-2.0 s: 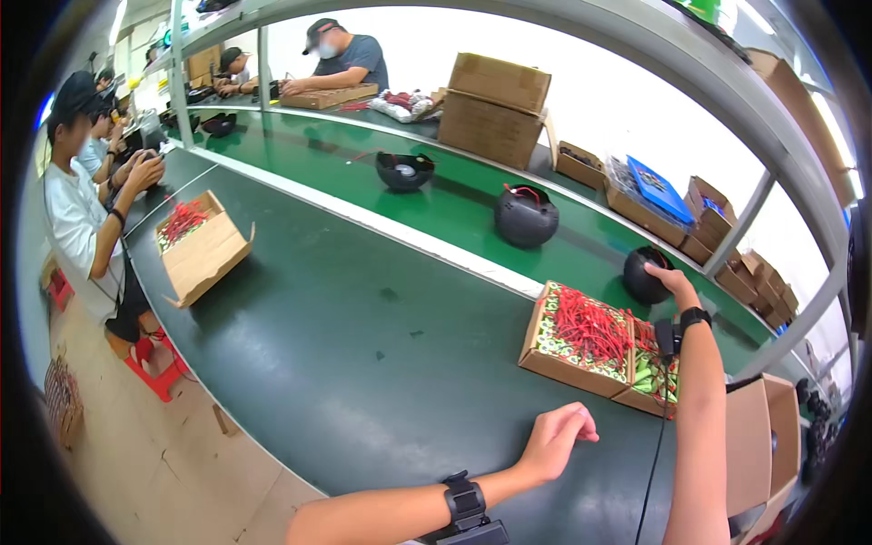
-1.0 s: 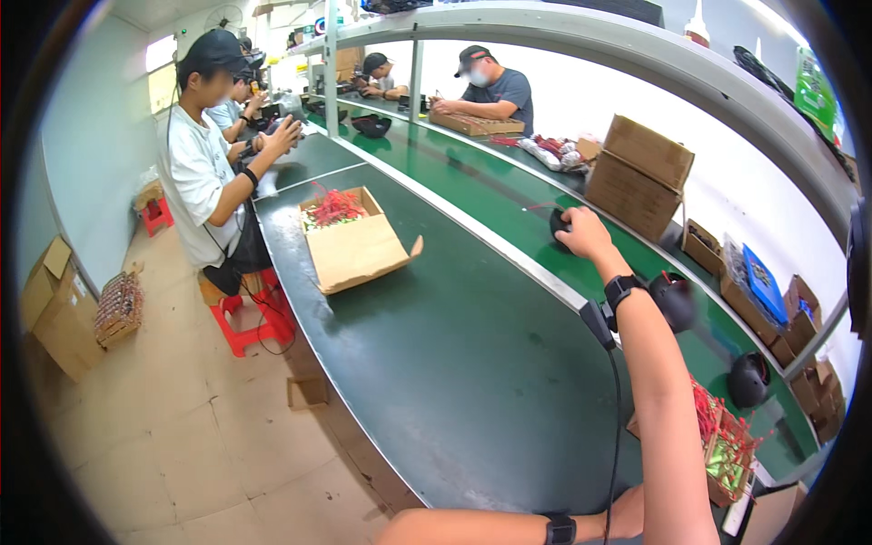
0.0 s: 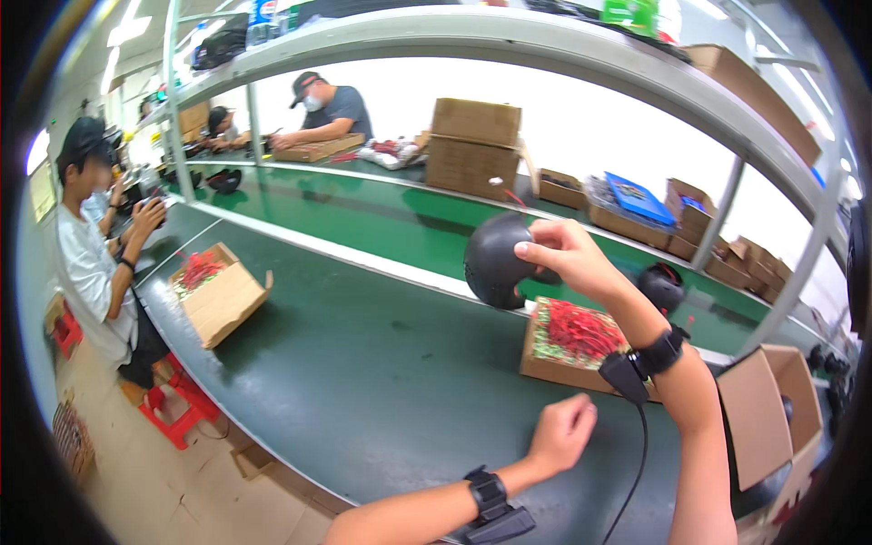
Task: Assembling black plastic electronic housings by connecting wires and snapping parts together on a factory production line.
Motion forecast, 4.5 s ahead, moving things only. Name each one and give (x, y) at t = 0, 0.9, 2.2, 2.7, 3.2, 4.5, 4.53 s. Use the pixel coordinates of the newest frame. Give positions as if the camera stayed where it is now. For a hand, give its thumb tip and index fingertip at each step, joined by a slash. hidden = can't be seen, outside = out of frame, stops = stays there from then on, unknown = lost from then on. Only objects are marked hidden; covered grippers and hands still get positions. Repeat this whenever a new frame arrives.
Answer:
black housing half with wires: (501, 260) (578, 436) (599, 439) (616, 441) (577, 484) (609, 456) (608, 456)
left hand: (592, 406)/(581, 420) (563, 378)/(590, 378) (599, 451)/(611, 431) (605, 460)/(615, 440) (577, 466)/(586, 445) (611, 435)/(615, 437) (610, 436)/(614, 438)
right hand: (517, 250)/(512, 255) (595, 495)/(590, 483) (627, 470)/(641, 463) (663, 458)/(678, 447) (609, 451)/(628, 432) (659, 425)/(649, 424) (657, 426)/(646, 426)

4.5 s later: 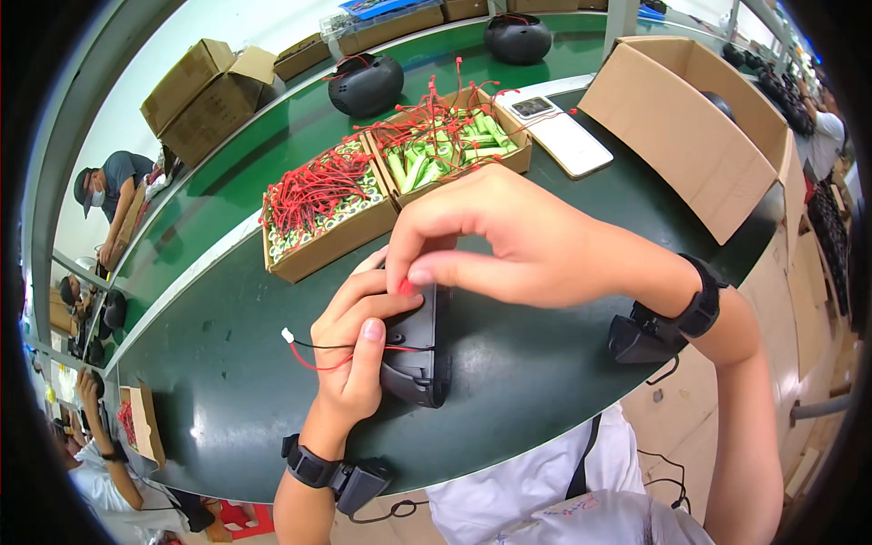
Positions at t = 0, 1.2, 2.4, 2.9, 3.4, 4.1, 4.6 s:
plain black housing half: (717, 105) (717, 105) (717, 105) (717, 105) (717, 105) (691, 91) (660, 66)
left hand: (382, 319)/(416, 303) (387, 323)/(428, 287) (383, 332)/(421, 289) (380, 332)/(414, 290) (361, 337)/(393, 296) (363, 334)/(399, 292) (385, 325)/(413, 292)
right hand: (429, 275)/(418, 280) (445, 267)/(413, 239) (448, 283)/(412, 247) (440, 280)/(414, 238) (682, 23)/(670, 9) (698, 105)/(689, 72) (695, 172)/(706, 65)

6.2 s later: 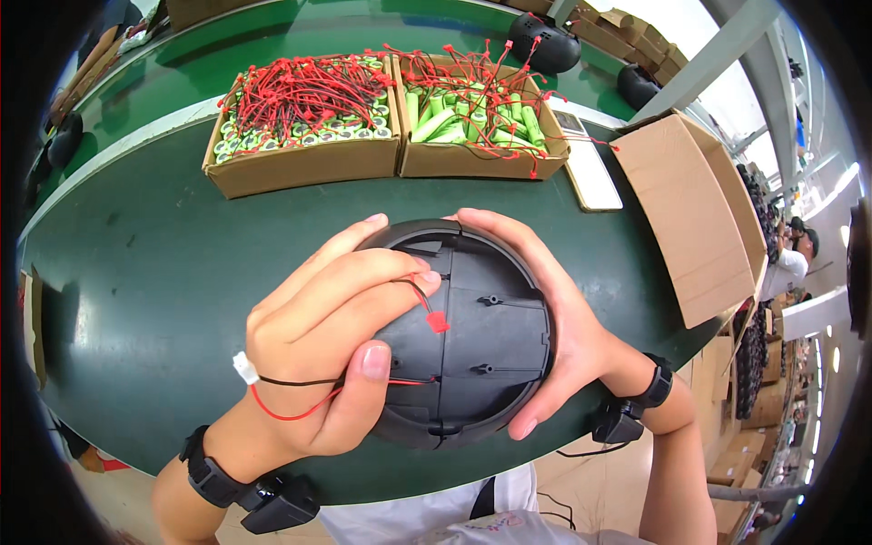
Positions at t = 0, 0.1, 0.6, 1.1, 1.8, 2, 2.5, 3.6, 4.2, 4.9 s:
black housing half with wires: (406, 334) (402, 337) (403, 340) (402, 336) (409, 289) (439, 264) (431, 261) (410, 273) (482, 239) (362, 28)
plain black housing half: (496, 334) (493, 336) (495, 339) (488, 336) (518, 303) (541, 320) (519, 323) (466, 348) (539, 267) (390, 25)
left hand: (380, 343)/(417, 282) (377, 350)/(413, 286) (377, 350)/(420, 287) (375, 352)/(418, 289) (438, 451)/(377, 219) (480, 458)/(401, 168) (491, 430)/(370, 175) (431, 455)/(410, 204) (477, 375)/(385, 152) (411, 283)/(409, 273)
right hand: (513, 446)/(473, 210) (511, 452)/(461, 214) (507, 457)/(470, 218) (592, 299)/(454, 216) (577, 211)/(490, 189) (564, 218)/(493, 213) (532, 251)/(443, 258) (557, 471)/(534, 160) (558, 405)/(514, 130) (334, 22)/outside

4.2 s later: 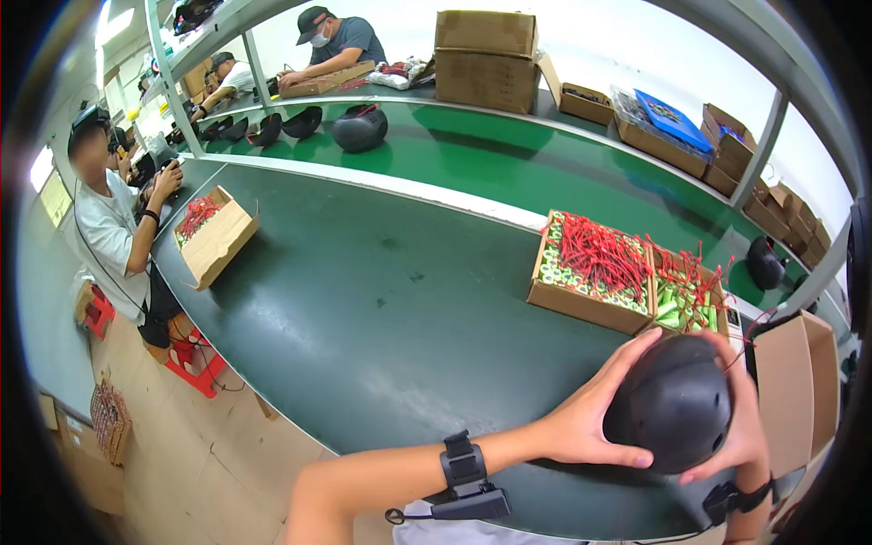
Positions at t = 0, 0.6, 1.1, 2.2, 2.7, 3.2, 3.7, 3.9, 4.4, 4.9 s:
black housing half with wires: (651, 388) (601, 177) (614, 189) (646, 198) stops
plain black housing half: (684, 416) (628, 190) (635, 201) (673, 210) stops
left hand: (649, 456)/(657, 329) (621, 401)/(621, 395) (618, 407)/(621, 398) (618, 388)/(615, 392) (619, 389)/(615, 394) (603, 393)/(602, 395) (591, 413)/(603, 398) (593, 406)/(607, 387) outside (401, 473)/(404, 464)
right hand: (678, 482)/(709, 332) (602, 184)/(626, 162) (604, 190)/(636, 171) unknown

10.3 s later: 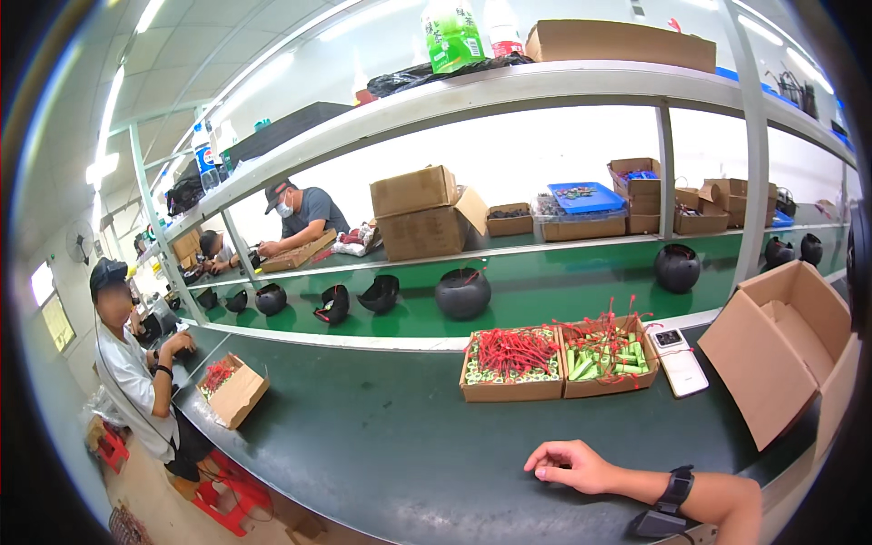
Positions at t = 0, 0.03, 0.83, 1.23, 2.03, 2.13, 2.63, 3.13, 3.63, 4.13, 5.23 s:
left hand: (467, 543)/outside (466, 543)/outside outside outside outside outside outside outside outside (494, 410)/(473, 429) (515, 417)/(489, 433)
right hand: (536, 470)/(527, 468) (536, 471)/(527, 469) (536, 473)/(528, 471) (548, 470)/(542, 470) (561, 451)/(555, 450) (563, 451)/(558, 450) (564, 452)/(562, 450) (562, 452)/(559, 450) (557, 454)/(548, 456) outside (435, 328)/(430, 315)

